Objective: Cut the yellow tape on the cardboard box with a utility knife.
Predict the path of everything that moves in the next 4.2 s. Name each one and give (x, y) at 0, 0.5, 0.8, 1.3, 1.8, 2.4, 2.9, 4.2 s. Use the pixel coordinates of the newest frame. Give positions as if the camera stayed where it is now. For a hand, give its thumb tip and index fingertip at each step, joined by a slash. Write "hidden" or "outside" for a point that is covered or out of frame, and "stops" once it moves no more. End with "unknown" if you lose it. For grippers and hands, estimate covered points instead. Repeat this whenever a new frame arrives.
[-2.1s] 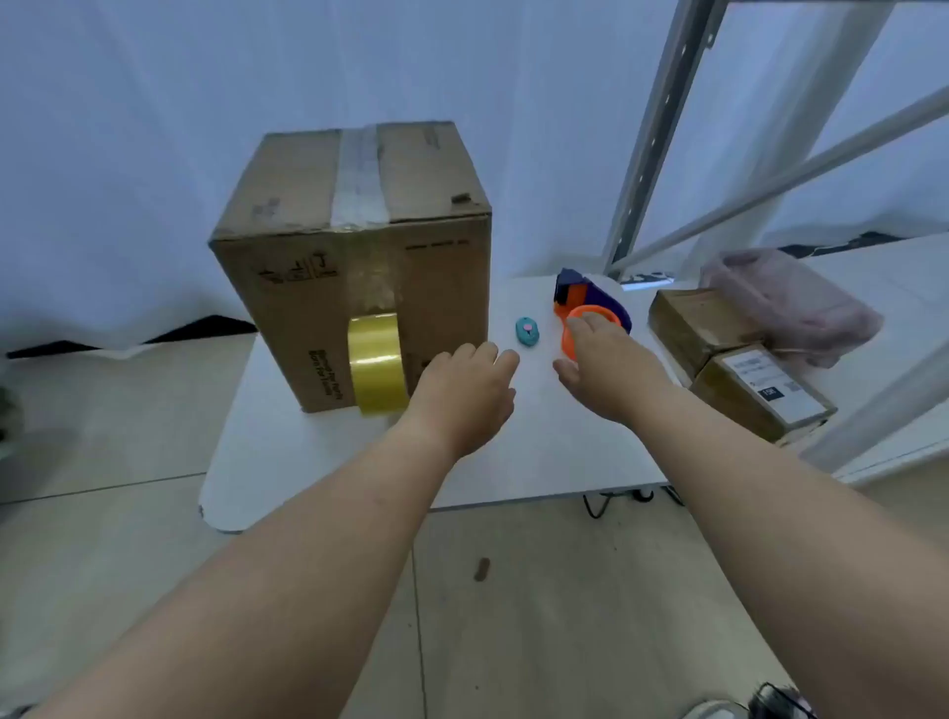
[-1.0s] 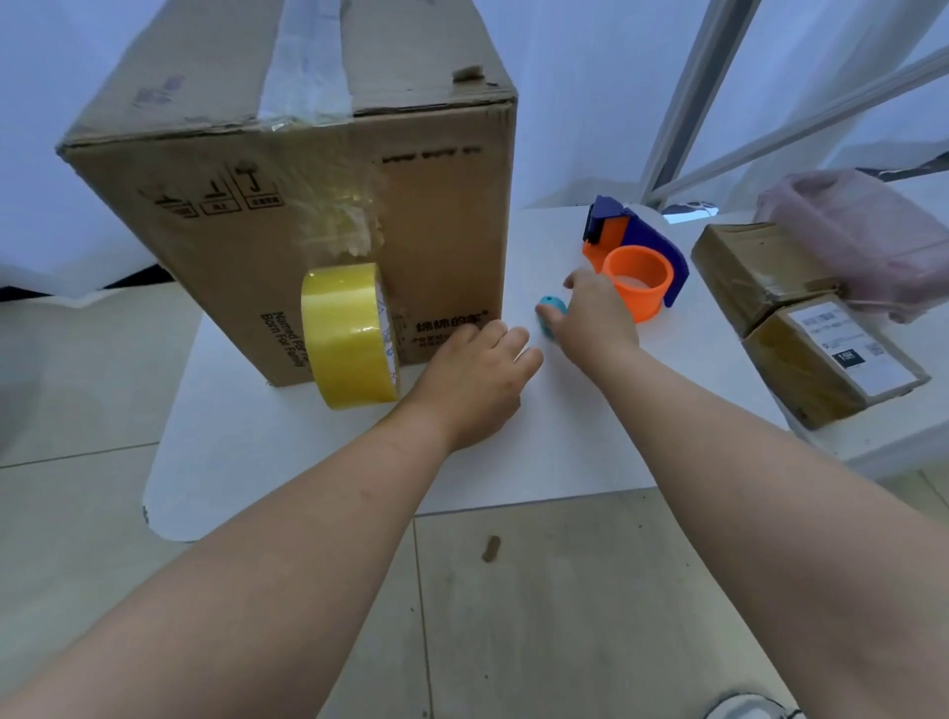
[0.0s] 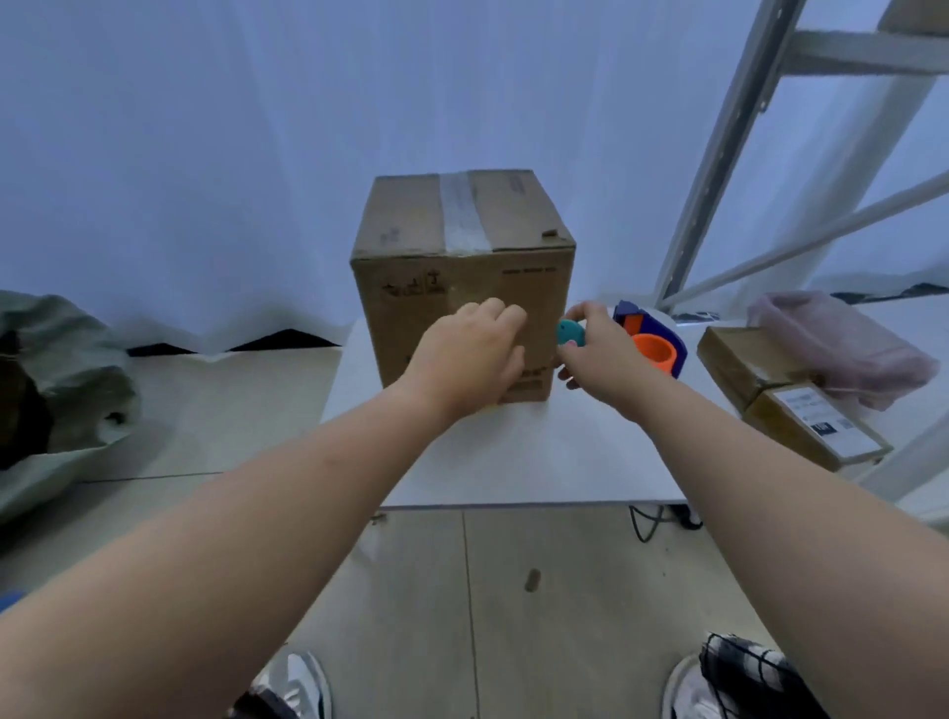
yellow tape roll: (475, 371) (478, 372) (478, 372) (466, 385) (457, 387) stops
small teal utility knife: (571, 334) (522, 322) (518, 321) (496, 328) (499, 313) (494, 324) (502, 328) (501, 334)
left hand: (525, 337)/(522, 311) (467, 318)/(450, 318) (462, 321)/(463, 324) (447, 328)/(447, 338) (460, 330)/(444, 330) (448, 328)/(449, 331) (447, 327)/(449, 328) (446, 318)/(445, 330)
right hand: (561, 345)/(560, 320) (514, 324)/(511, 311) (511, 318)/(504, 303) (497, 322)/(501, 303) (501, 317)/(499, 297) (490, 330)/(496, 296) (495, 333)/(499, 312) (496, 333)/(483, 326)

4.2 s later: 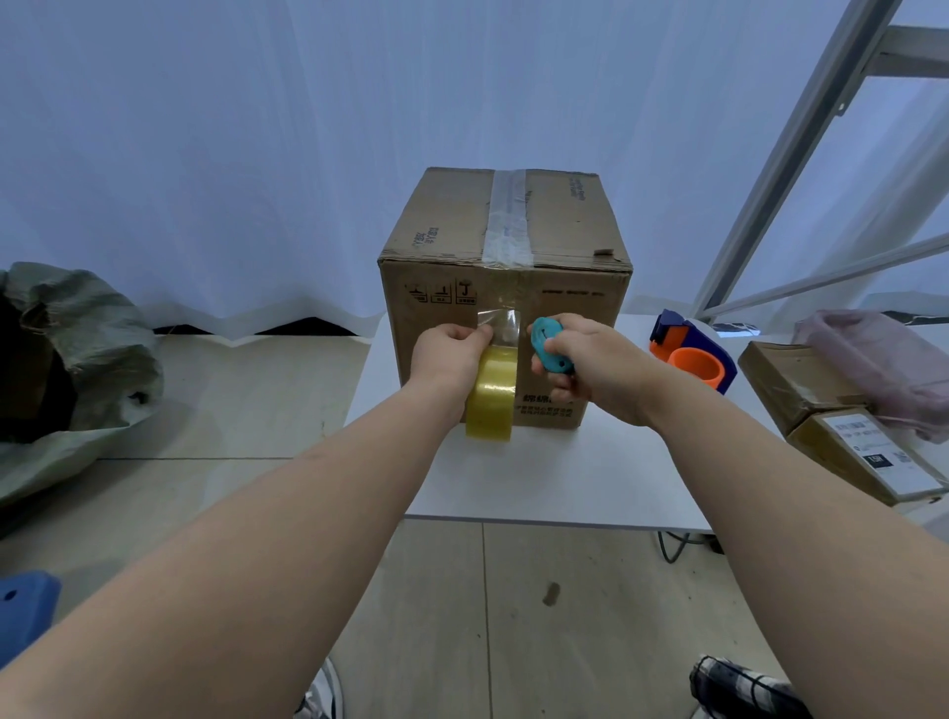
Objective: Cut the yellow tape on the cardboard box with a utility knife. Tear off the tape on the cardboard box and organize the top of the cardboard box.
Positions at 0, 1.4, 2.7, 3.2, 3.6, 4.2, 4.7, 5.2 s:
yellow tape roll: (492, 393) (490, 389) (485, 393) (487, 393) (485, 393) (485, 404) (548, 431) (664, 417)
small teal utility knife: (550, 344) (518, 318) (481, 323) (495, 325) (492, 325) (553, 332) (662, 370) (743, 463)
left hand: (488, 320)/(484, 333) (479, 318)/(480, 329) (479, 330)/(481, 334) (480, 328)/(481, 333) (480, 329)/(482, 335) (485, 340)/(488, 348) (562, 379)/(559, 376) (683, 435)/(693, 423)
right hand: (543, 341)/(527, 332) (520, 320)/(512, 304) (501, 320)/(495, 314) (515, 321)/(510, 315) (512, 320)/(504, 304) (550, 328)/(561, 319) (656, 370)/(653, 364) (737, 462)/(745, 460)

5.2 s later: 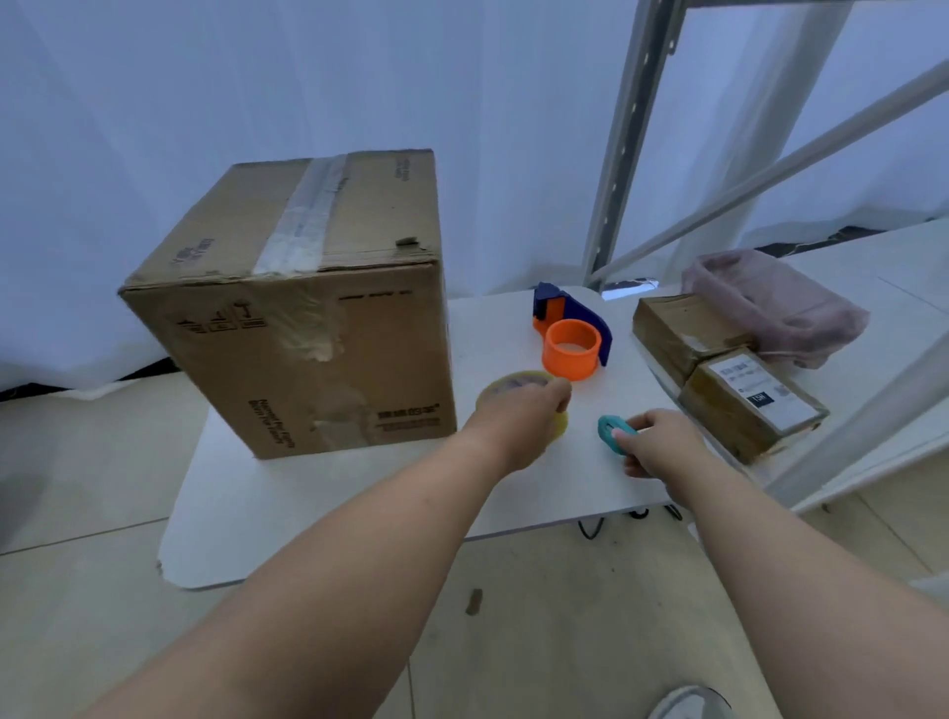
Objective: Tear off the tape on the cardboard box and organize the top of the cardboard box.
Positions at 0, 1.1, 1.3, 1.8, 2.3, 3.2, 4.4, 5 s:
yellow tape roll: (522, 405) (464, 404) stops
small teal utility knife: (617, 434) (591, 436) stops
left hand: (549, 419)/(560, 403) (251, 356)/(260, 359) (271, 344)/(275, 358) (284, 334)/(294, 339) (283, 347)/(286, 352) (278, 344)/(252, 347) (296, 343)/(248, 263) (320, 340)/(268, 262)
right hand: (614, 432)/(624, 428) (343, 348)/(343, 347) (356, 331)/(345, 328) (342, 313)/(330, 271) (282, 287)/(290, 249) (256, 304)/(295, 261) (304, 323)/(319, 258) (335, 315)/(321, 239)

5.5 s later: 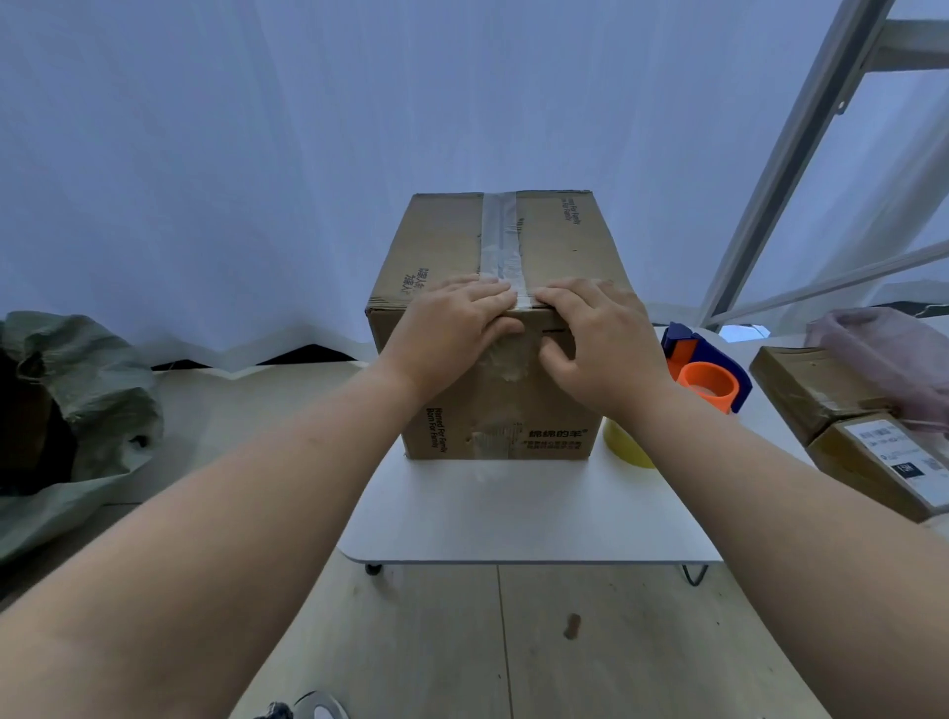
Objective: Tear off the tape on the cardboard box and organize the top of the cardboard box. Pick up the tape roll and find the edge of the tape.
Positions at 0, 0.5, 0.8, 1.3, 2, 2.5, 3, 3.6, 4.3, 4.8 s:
yellow tape roll: (633, 442) (633, 442) (633, 442) (633, 442) (633, 442) (633, 442) (633, 442) (648, 436) (701, 450) (652, 473)
left hand: (515, 324)/(505, 306) (499, 353)/(485, 283) (505, 339)/(497, 275) (489, 359)/(489, 282) (494, 357)/(472, 284) (461, 309)/(441, 247) (667, 413)/(670, 376) (659, 448)/(646, 452) (720, 447)/(701, 441) (705, 449)/(673, 396)
right hand: (545, 334)/(539, 291) (546, 339)/(540, 281) (540, 336)/(538, 283) (502, 332)/(546, 286) (550, 339)/(549, 275) (518, 313)/(521, 256) (718, 409)/(709, 379) (684, 455)/(699, 402) (735, 411)/(733, 408) (696, 421)/(688, 420)

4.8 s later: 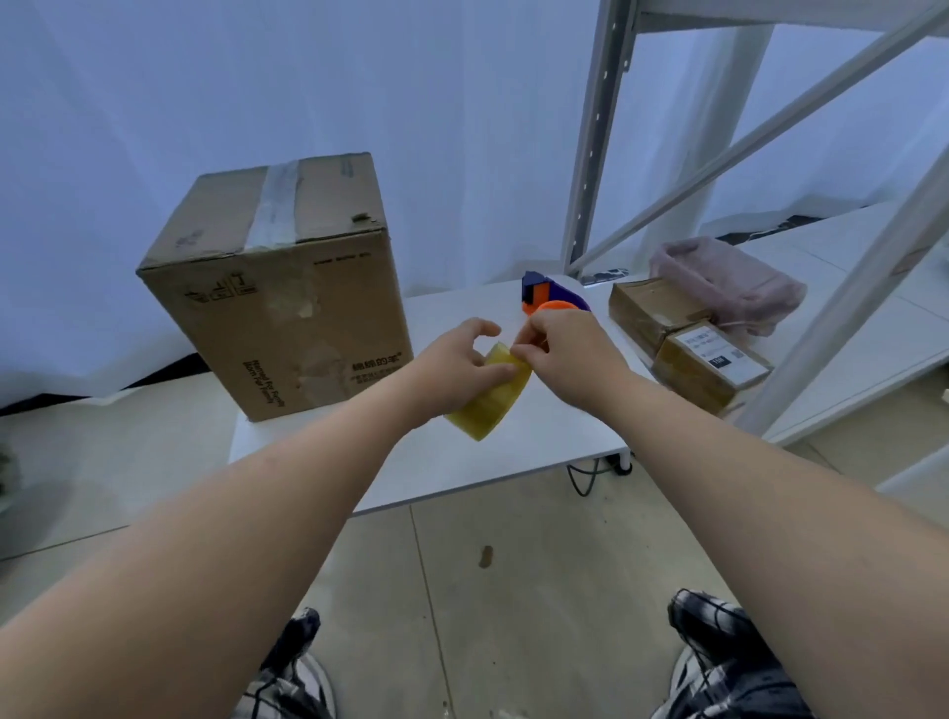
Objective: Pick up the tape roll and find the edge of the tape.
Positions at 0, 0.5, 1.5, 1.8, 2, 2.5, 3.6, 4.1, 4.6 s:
yellow tape roll: (488, 391) (460, 397) (457, 387) (461, 397) (465, 397) (463, 406) (467, 398) (463, 392) (471, 404)
left hand: (521, 361)/(500, 325) (486, 381)/(473, 345) (473, 359)/(473, 344) (472, 344)/(474, 349) (478, 347)/(479, 349) (476, 360)/(480, 357) (475, 361)/(474, 352) (474, 358)/(474, 346) (475, 357)/(491, 356)
right hand: (515, 341)/(513, 343) (493, 358)/(494, 363) (488, 326)/(490, 331) (484, 316)/(494, 332) (493, 319)/(503, 313) (502, 345)/(481, 348) (500, 347)/(486, 338) (494, 360)/(495, 355) (496, 344)/(493, 359)

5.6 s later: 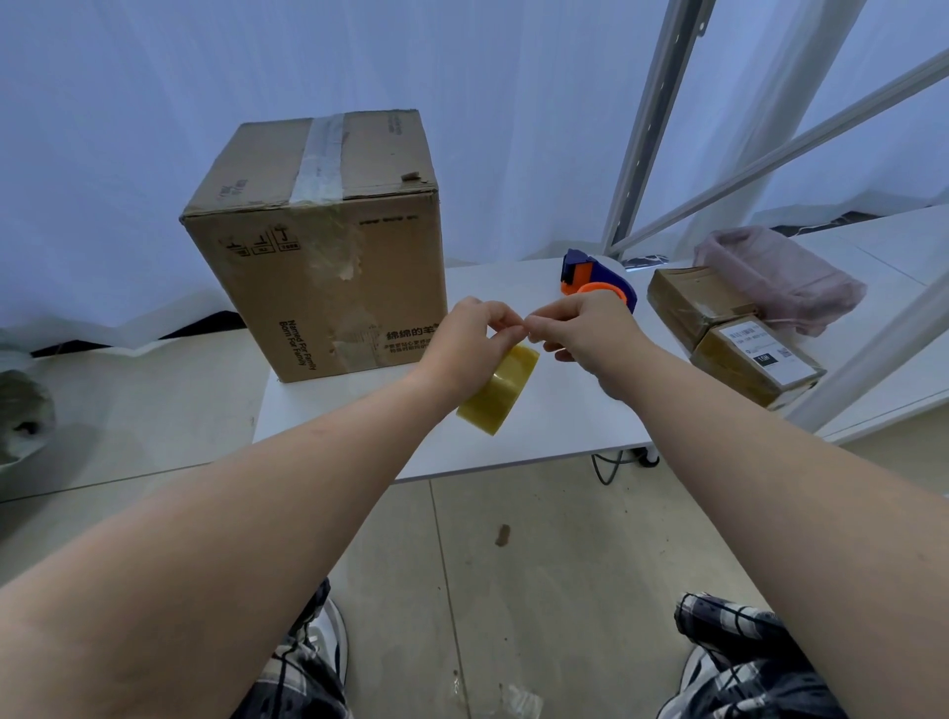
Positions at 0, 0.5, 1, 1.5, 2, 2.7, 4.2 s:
yellow tape roll: (497, 388) (524, 379) (510, 378) (511, 364) (493, 356) (490, 364) (507, 351)
left hand: (527, 322)/(526, 327) (528, 350)/(524, 325) (526, 345)/(529, 326) (537, 344)/(516, 308) (519, 346)/(503, 299) (517, 355)/(505, 311) (535, 327)/(526, 299)
right hand: (527, 317)/(525, 319) (539, 312)/(531, 317) (532, 324)/(530, 326) (538, 309)/(531, 303) (520, 321)/(515, 325) (537, 329)/(513, 317) (542, 298)/(531, 302)

